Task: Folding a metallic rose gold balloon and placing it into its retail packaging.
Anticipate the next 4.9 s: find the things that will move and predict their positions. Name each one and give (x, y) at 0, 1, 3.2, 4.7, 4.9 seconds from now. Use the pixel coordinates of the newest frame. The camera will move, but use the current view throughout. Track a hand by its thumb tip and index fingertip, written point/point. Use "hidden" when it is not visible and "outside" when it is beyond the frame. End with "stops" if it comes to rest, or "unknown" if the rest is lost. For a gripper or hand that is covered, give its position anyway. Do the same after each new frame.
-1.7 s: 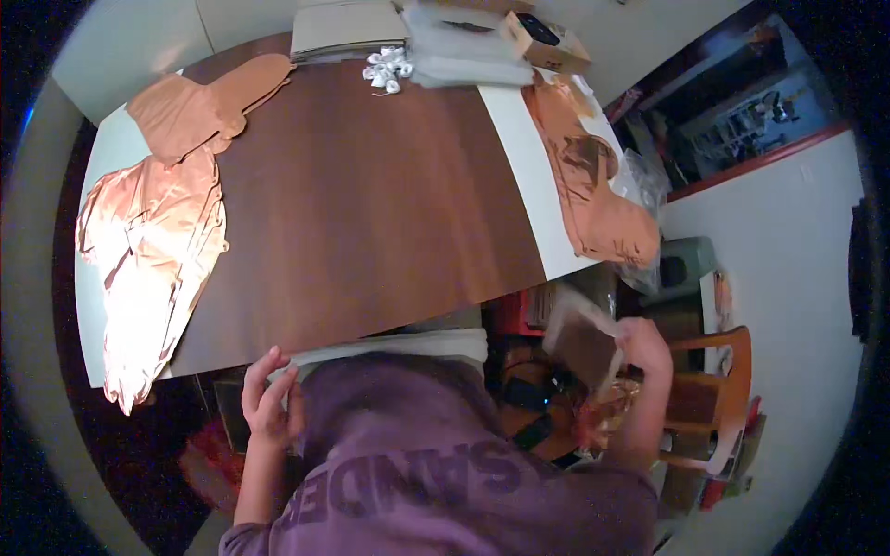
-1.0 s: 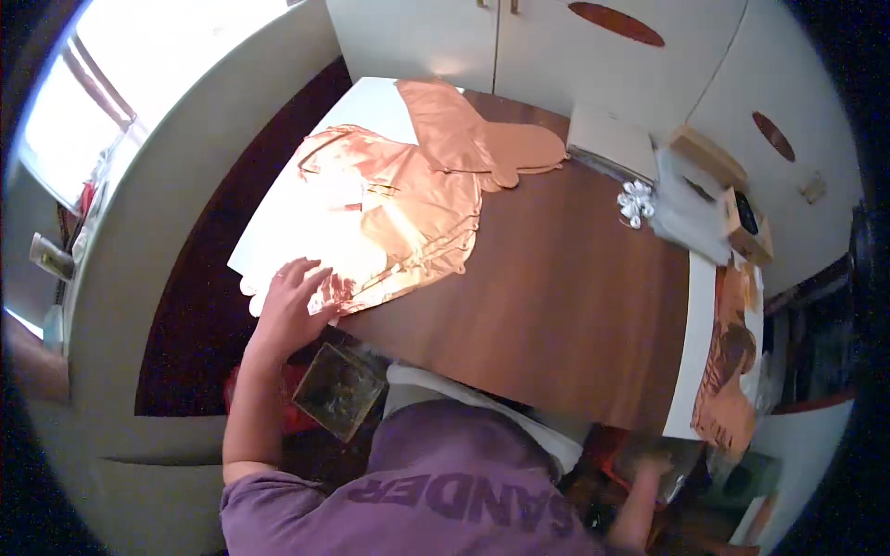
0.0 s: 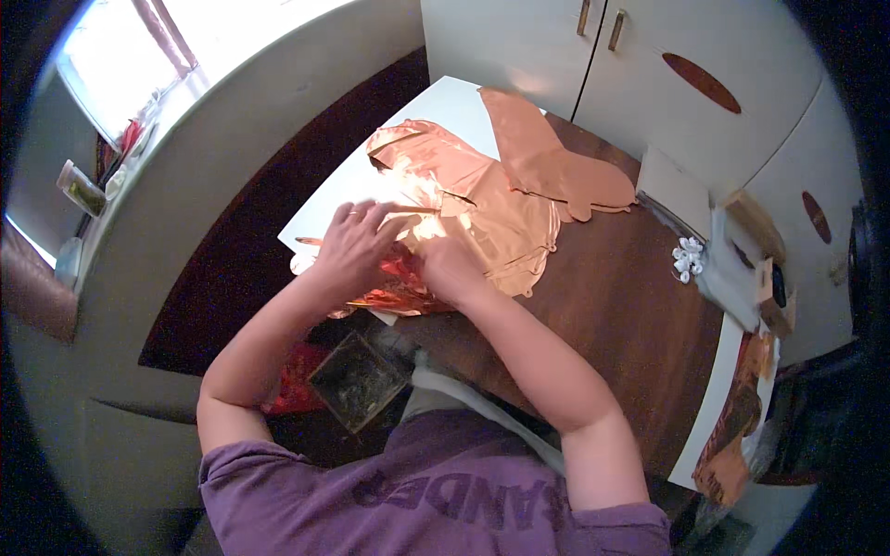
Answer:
large rose gold foil balloon: (452, 229) (538, 283) (547, 342) stops
narrow rose gold foil balloon piece: (733, 424) (733, 424) (792, 448) (612, 347) (612, 347)
left hand: (398, 267)/(400, 224) (427, 149)/(408, 152) (717, 381)/(739, 353) (575, 212)/(570, 211) (571, 204)/(562, 201)
right hand: (414, 263)/(416, 260) (608, 385)/(587, 380) (829, 384)/(827, 376) (602, 232)/(601, 225) (590, 213)/(590, 203)

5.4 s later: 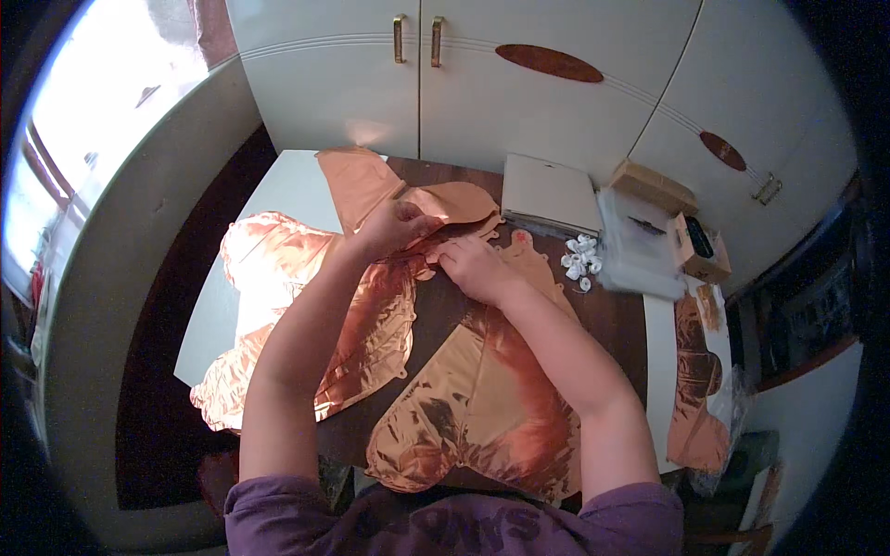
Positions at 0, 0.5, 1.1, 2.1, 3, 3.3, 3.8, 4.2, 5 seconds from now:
matte rose gold foil balloon piece: (410, 206) (408, 207) (414, 209) (482, 319) (553, 413) (540, 416) (546, 421) (547, 412) (552, 410)
left hand: (430, 225)/(421, 225) (413, 248)/(405, 230) (416, 206)/(419, 207) (493, 372)/(518, 341) (456, 417)/(467, 404) (482, 423)/(494, 394) (473, 435)/(485, 407) (514, 433)/(526, 412) (531, 432)/(549, 414)
right hand: (445, 267)/(444, 260) (442, 249)/(443, 249) (432, 247)/(444, 230) (545, 363)/(548, 349) (550, 474)/(550, 466) (560, 475)/(561, 466) (566, 508)/(569, 497) (569, 475)/(554, 480) (583, 471)/(572, 472)

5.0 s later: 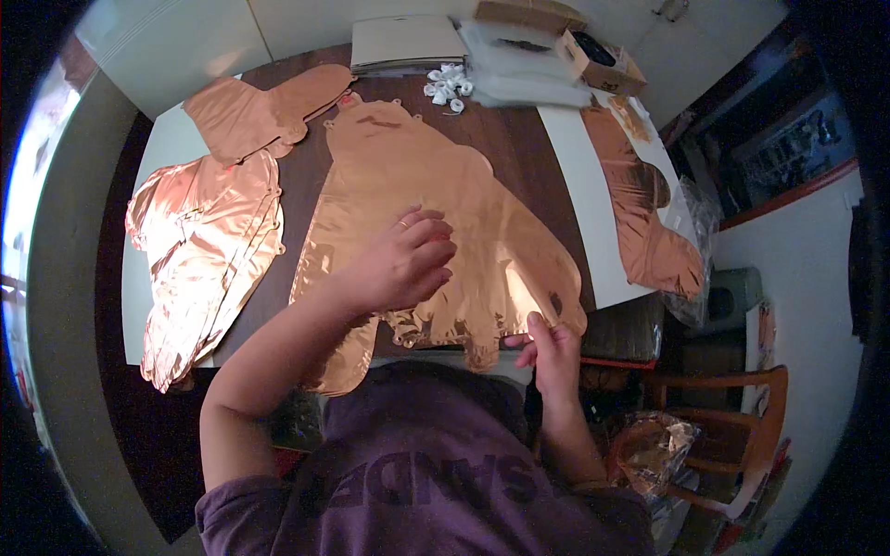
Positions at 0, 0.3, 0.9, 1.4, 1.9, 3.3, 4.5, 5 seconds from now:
matte rose gold foil balloon piece: (431, 229) (433, 229) (426, 223) (416, 226) (417, 226) (415, 225) (414, 224) (409, 216)
left hand: (443, 277)/(453, 248) (444, 281)/(453, 254) (444, 283)/(461, 247) (422, 294)/(460, 243) (430, 290)/(460, 240) (448, 286)/(471, 251) (428, 285)/(404, 227) (429, 284)/(404, 224)
right hand: (528, 313)/(518, 318) (528, 310)/(518, 312) (532, 299)/(533, 290) (481, 349)/(476, 330) (471, 304)/(475, 257) (483, 371)/(485, 313) (450, 174)/(460, 164) (437, 205)/(425, 168)

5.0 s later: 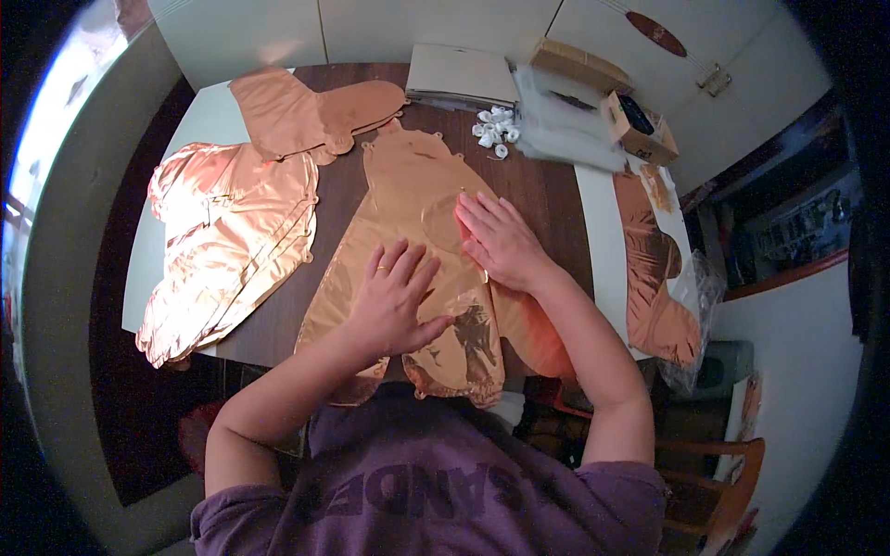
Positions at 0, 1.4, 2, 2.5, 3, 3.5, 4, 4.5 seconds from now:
large rose gold foil balloon: (348, 278) (348, 278) (348, 278) (451, 265) (433, 263) (431, 271) stops
matte rose gold foil balloon piece: (438, 250) (442, 247) (449, 244) (451, 244) (431, 183) stops
left hand: (446, 318)/(434, 257) (414, 275)/(407, 225) (452, 308)/(454, 238) (451, 307)/(454, 238) (420, 290)/(441, 236) (422, 283)/(428, 217) (417, 279)/(413, 210) (417, 283)/(414, 212)
right hand: (465, 244)/(461, 206) (477, 242)/(474, 205) (491, 234)/(490, 201) (554, 326)/(571, 328) (452, 313)/(453, 295) (467, 274)/(476, 226) (461, 269)/(471, 219) unknown

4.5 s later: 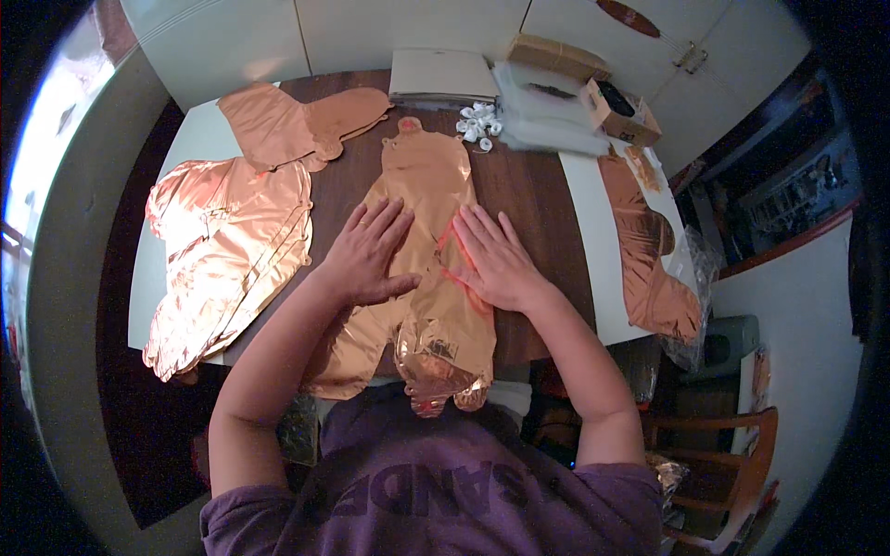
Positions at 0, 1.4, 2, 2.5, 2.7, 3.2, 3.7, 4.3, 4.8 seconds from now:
large rose gold foil balloon: (428, 271) (420, 290) (426, 273) (403, 271) (413, 270) (418, 265) (419, 264) (421, 266) (408, 270)
left hand: (414, 278)/(406, 210) (449, 266)/(449, 221) (463, 193)/(462, 166) (362, 308)/(353, 279) (377, 281)/(374, 253) (409, 202)/(390, 152) (401, 203)/(377, 157) (400, 210)/(387, 162) (290, 371)/(284, 380)

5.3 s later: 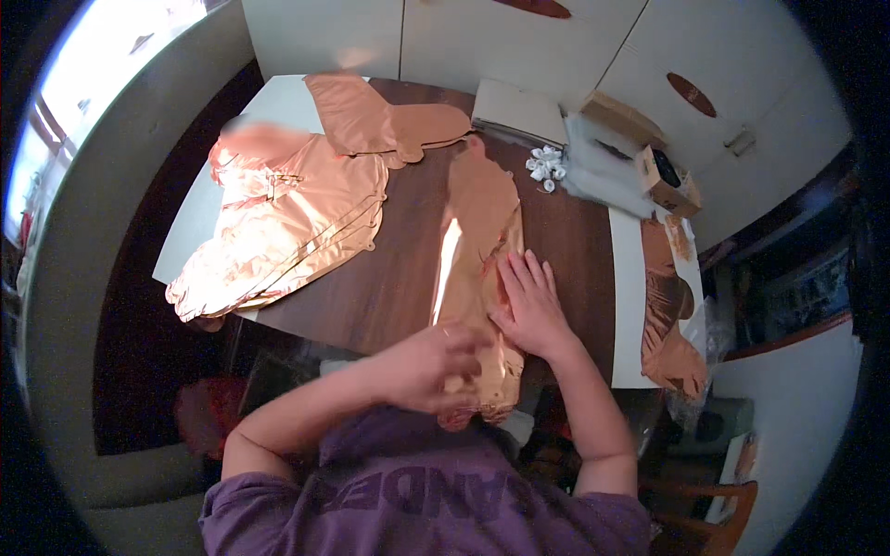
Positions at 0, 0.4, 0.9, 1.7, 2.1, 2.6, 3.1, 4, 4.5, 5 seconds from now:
large rose gold foil balloon: (480, 278) (482, 285) (482, 284) (486, 286) (483, 285) (488, 288) (494, 288) (495, 292) (496, 291) (498, 282)
left hand: (469, 384)/(477, 362) (476, 308)/(472, 255) (476, 314)/(462, 258) (495, 305)/(476, 244) (493, 301)/(478, 240) (500, 302)/(485, 248) (502, 299)/(480, 238) (497, 297)/(477, 237) (498, 298)/(479, 238) (498, 290)/(480, 234)
right hand: (492, 305)/(506, 258) (503, 280)/(503, 255) (505, 271)/(505, 253) (476, 195)/(521, 175) (453, 187)/(506, 162) (463, 182)/(505, 164) (498, 189)/(524, 175) (523, 207)/(544, 187) (525, 240)/(531, 215) (445, 375)/(448, 338)

